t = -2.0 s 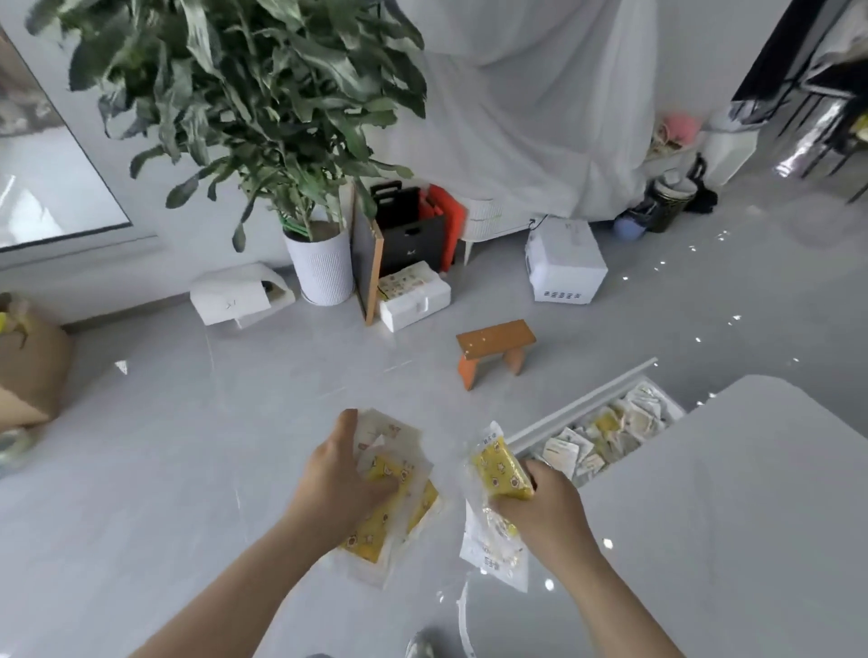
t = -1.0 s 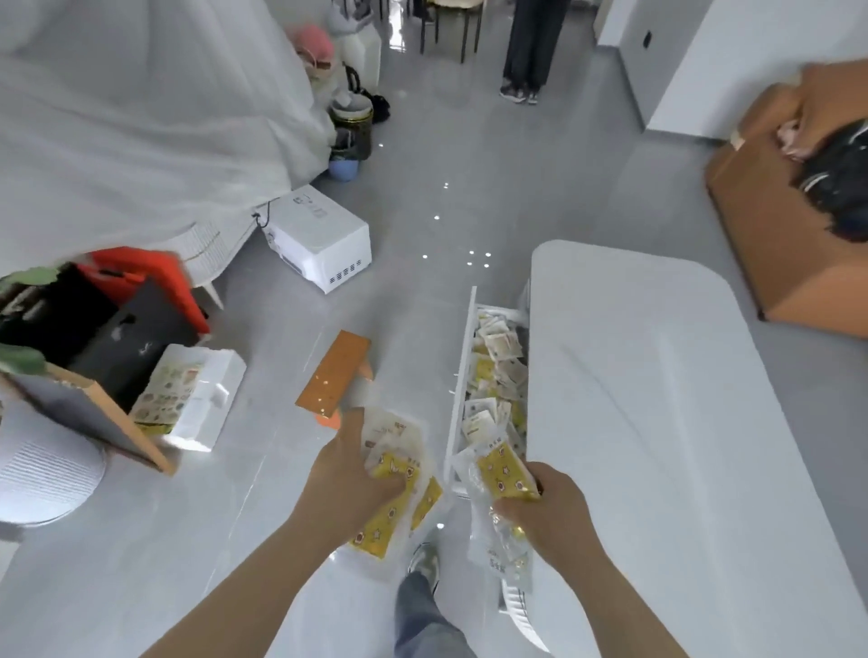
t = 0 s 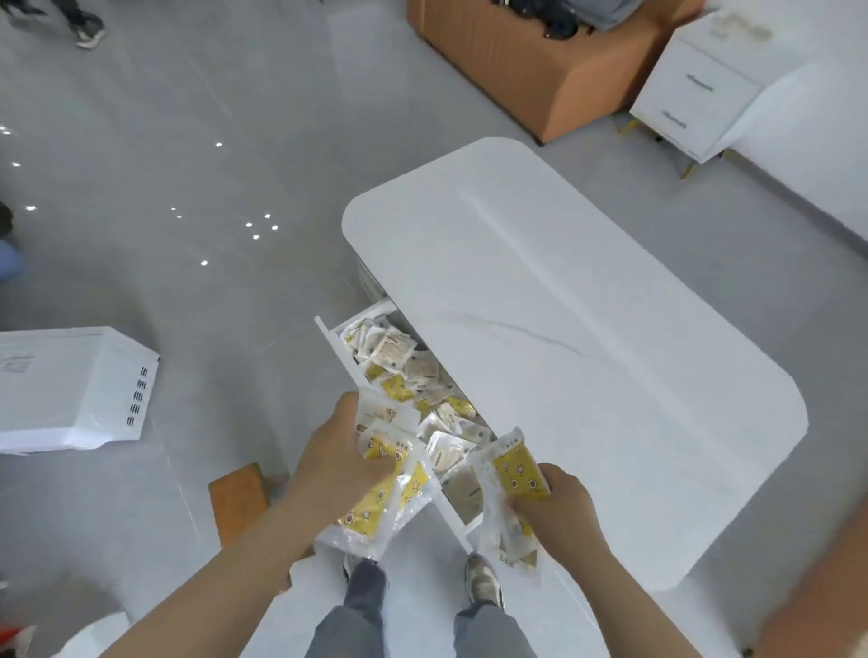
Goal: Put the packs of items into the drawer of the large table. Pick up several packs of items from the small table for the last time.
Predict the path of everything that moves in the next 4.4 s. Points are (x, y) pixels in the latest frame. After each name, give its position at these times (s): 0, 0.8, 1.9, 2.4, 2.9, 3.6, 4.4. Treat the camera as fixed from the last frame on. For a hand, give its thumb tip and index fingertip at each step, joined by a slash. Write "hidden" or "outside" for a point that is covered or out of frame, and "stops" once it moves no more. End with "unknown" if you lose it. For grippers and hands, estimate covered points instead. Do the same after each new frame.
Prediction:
bunch of yellow and clear packs: (384, 478) (396, 457) (463, 445) (464, 463) (464, 463) hidden hidden
bunch of yellow and clear packs: (513, 491) (482, 473) (470, 494) (470, 494) (470, 494) hidden hidden
left hand: (389, 457)/(373, 418) (403, 440)/(399, 408) (459, 453)/(455, 432) (478, 450)/(490, 429) (782, 546)/(834, 510) unknown
right hand: (521, 505)/(521, 496) (489, 482)/(485, 480) (493, 497)/(498, 484) (541, 511)/(554, 486) outside unknown

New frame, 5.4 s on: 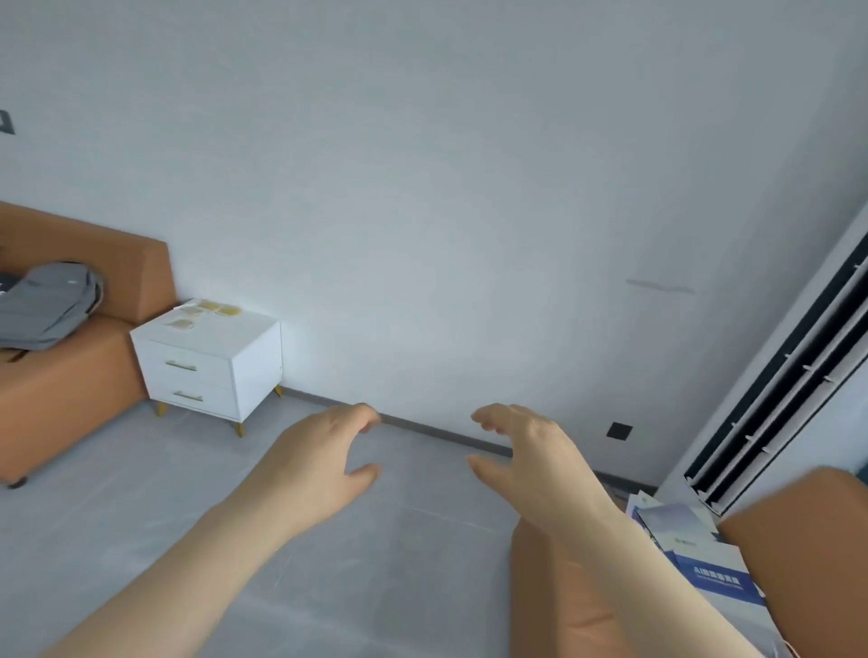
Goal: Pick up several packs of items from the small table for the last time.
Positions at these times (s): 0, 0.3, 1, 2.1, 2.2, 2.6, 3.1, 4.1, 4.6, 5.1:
left hand: (384, 460)/(384, 415) (375, 372)/(371, 348) (270, 297)/(262, 278) (161, 238)/(157, 229) (151, 236)/(149, 227) (133, 232)/(137, 231) (159, 249)/(163, 248) (183, 320)/(188, 315) stops
right hand: (473, 451)/(472, 409) (429, 361)/(428, 337) (310, 287)/(308, 277) (207, 237)/(208, 233) (198, 236)/(200, 233) (181, 239)/(186, 238) (202, 254)/(207, 256) (211, 312)/(222, 305) (214, 317)/(228, 304) (216, 320)/(226, 312)

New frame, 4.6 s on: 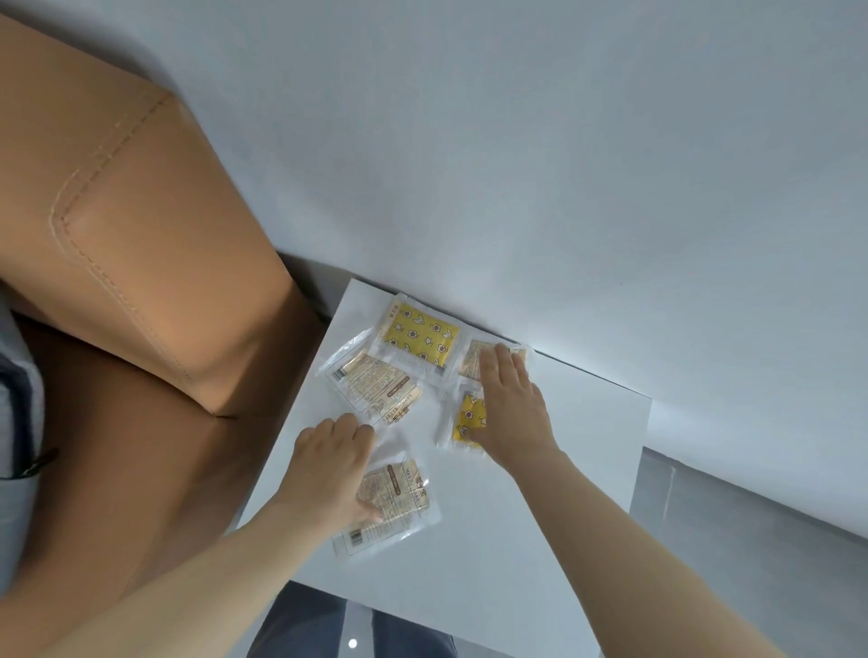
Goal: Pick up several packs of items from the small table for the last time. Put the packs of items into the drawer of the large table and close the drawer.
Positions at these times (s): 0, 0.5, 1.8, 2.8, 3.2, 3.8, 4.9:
bunch of beige-labelled and yellow packs: (385, 494) (391, 494) (417, 368) (537, 527) hidden hidden hidden
pair of yellow and beige packs: (477, 400) (470, 420) (471, 439) (692, 652) hidden hidden hidden
left hand: (392, 510)/(368, 443) (394, 490)/(381, 454) (419, 378)/(410, 349) (549, 548)/(481, 518) unknown
right hand: (464, 425)/(489, 344) (473, 439)/(491, 389) (472, 451)/(494, 421) outside unknown

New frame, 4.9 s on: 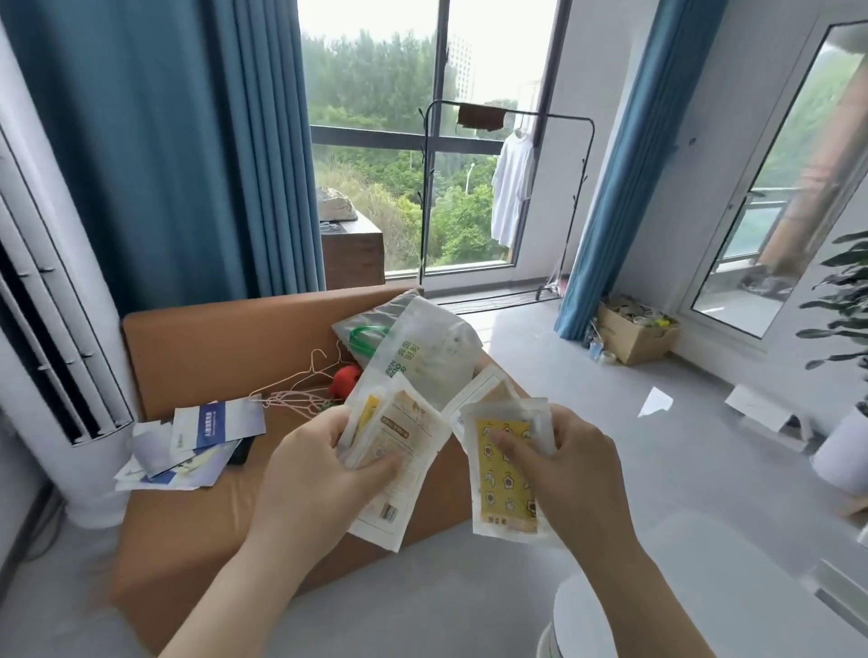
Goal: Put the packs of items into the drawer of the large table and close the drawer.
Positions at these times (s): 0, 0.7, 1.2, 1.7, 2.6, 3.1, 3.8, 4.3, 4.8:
bunch of beige-labelled and yellow packs: (393, 454) (480, 308) (573, 297) (630, 297) (748, 321) (821, 334) outside outside outside
pair of yellow and beige packs: (505, 464) (531, 332) (611, 319) (662, 323) (762, 351) (821, 366) outside outside outside
left hand: (406, 458)/(389, 439) (481, 304)/(467, 306) (572, 296)/(553, 291) (628, 297)/(614, 288) (744, 318)/(738, 314) (817, 334)/(812, 326) outside outside outside
right hand: (492, 431)/(513, 433) (532, 312)/(540, 317) (614, 303)/(622, 307) (666, 308)/(673, 315) (772, 341)/(776, 347) (836, 358)/(837, 366) outside outside outside

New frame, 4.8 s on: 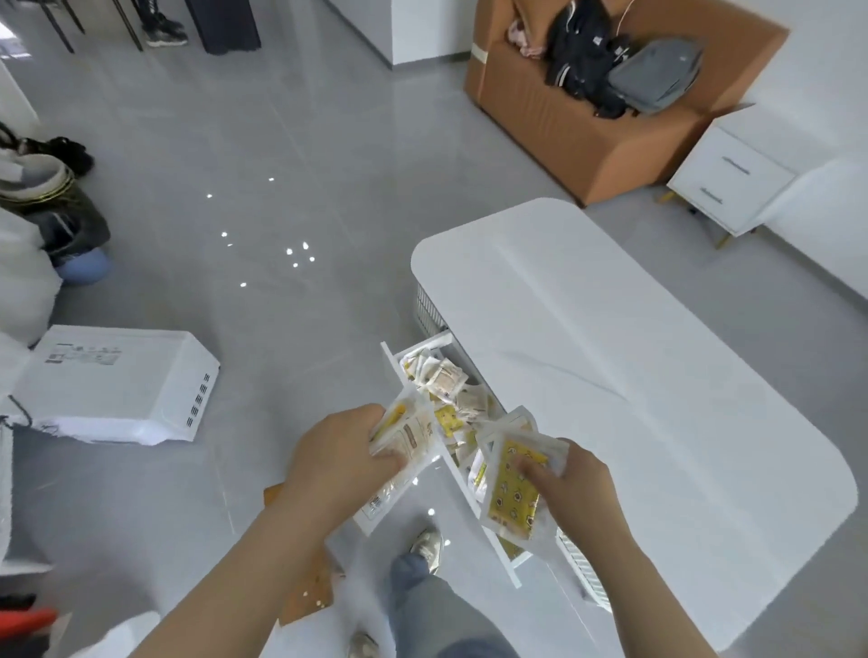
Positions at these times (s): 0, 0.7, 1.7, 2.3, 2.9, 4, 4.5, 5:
bunch of beige-labelled and yellow packs: (403, 450) (472, 344) (440, 346) (443, 373) (432, 382) (454, 383) hidden hidden
pair of yellow and beige packs: (517, 482) (580, 322) (462, 335) (453, 379) (423, 391) (423, 391) (423, 391) hidden
white table drawer: (454, 441) (454, 441) (454, 441) (454, 441) (454, 441) (469, 428) (485, 418) (492, 412)
left hand: (399, 446)/(369, 444) (473, 342)/(451, 323) (442, 345)/(433, 331) (448, 375)/(439, 362) (443, 380)/(454, 363) (443, 406)/(481, 365) (464, 392)/(480, 368) (463, 392)/(481, 367)
right hand: (520, 458)/(530, 455) (560, 386)/(570, 397) (471, 376)/(484, 386) (468, 399)/(485, 402) (441, 417)/(461, 412) (464, 428)/(505, 413) (492, 415)/(508, 414) (501, 424)/(508, 415)

